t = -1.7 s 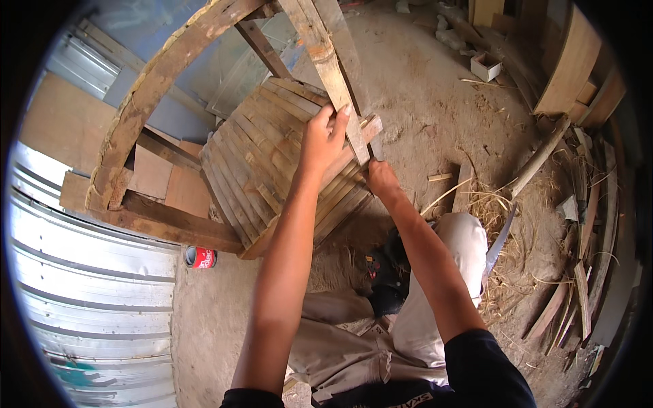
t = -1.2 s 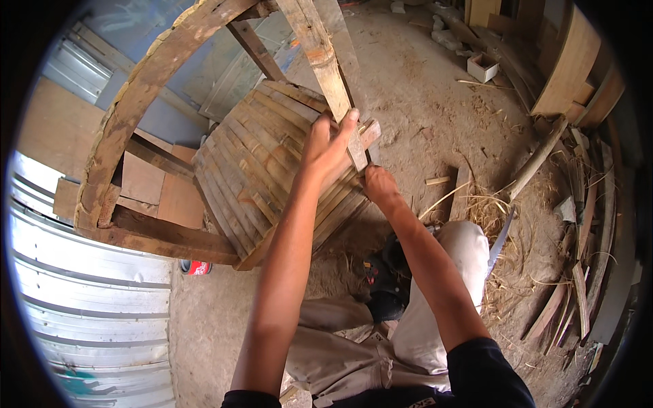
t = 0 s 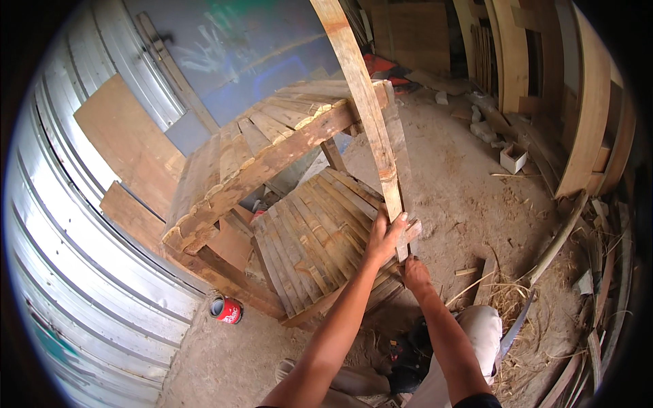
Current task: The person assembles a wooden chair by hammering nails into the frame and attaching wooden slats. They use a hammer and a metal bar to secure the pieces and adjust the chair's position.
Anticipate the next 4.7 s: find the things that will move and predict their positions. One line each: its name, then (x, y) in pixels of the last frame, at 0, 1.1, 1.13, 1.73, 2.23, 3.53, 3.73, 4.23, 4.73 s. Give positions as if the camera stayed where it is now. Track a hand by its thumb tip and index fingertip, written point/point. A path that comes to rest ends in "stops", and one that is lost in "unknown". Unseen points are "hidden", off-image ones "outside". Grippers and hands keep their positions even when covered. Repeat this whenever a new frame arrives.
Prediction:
long bamboo slat: (384, 161) (380, 163) (381, 164) (403, 145) (398, 150) (396, 144) (394, 139) (366, 168) (345, 260)
left hand: (403, 214)/(400, 213) (407, 217)/(401, 216) (408, 219)/(401, 218) (409, 218)/(406, 218) (406, 218)/(403, 219) (406, 215)/(405, 218) (404, 213)/(403, 215) (386, 240)/(384, 242) (340, 313)/(337, 312)
right hand: (401, 265)/(411, 256) (406, 267)/(416, 260) (408, 268)/(417, 261) (408, 260)/(418, 253) (408, 260)/(418, 253) (409, 262)/(421, 253) (409, 266)/(418, 259) (394, 276)/(398, 269) (350, 318)/(350, 304)

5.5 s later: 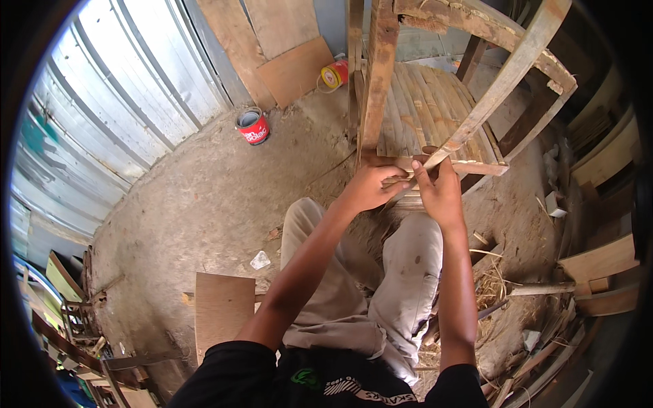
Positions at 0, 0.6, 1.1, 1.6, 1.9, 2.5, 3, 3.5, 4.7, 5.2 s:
long bamboo slat: (458, 140) (421, 99) (417, 90) (412, 83) (409, 78) (411, 80) (540, 117) (571, 125) (571, 136) (541, 141)
slatted wooden chair frame: (428, 102) (428, 102) (428, 102) (428, 102) (428, 102) (428, 102) (437, 92) (444, 96) (452, 96) (451, 102)
left hand: (401, 179)/(400, 171) (347, 209)/(350, 212) (343, 202)/(362, 214) (353, 192)/(367, 192) (352, 188)/(367, 190) (343, 121)/(346, 124) (362, 69)/(377, 79) (349, 68)/(377, 79) (460, 141)/(455, 136) (412, 128)/(413, 131)
right hand: (418, 161)/(427, 150) (391, 130)/(404, 122) (383, 124)/(400, 121) (383, 117)/(401, 117) (383, 112)/(400, 109) (385, 117)/(403, 109) (492, 119)/(495, 123) (546, 131)/(550, 128) (552, 143)/(558, 140) (498, 150)/(519, 146)

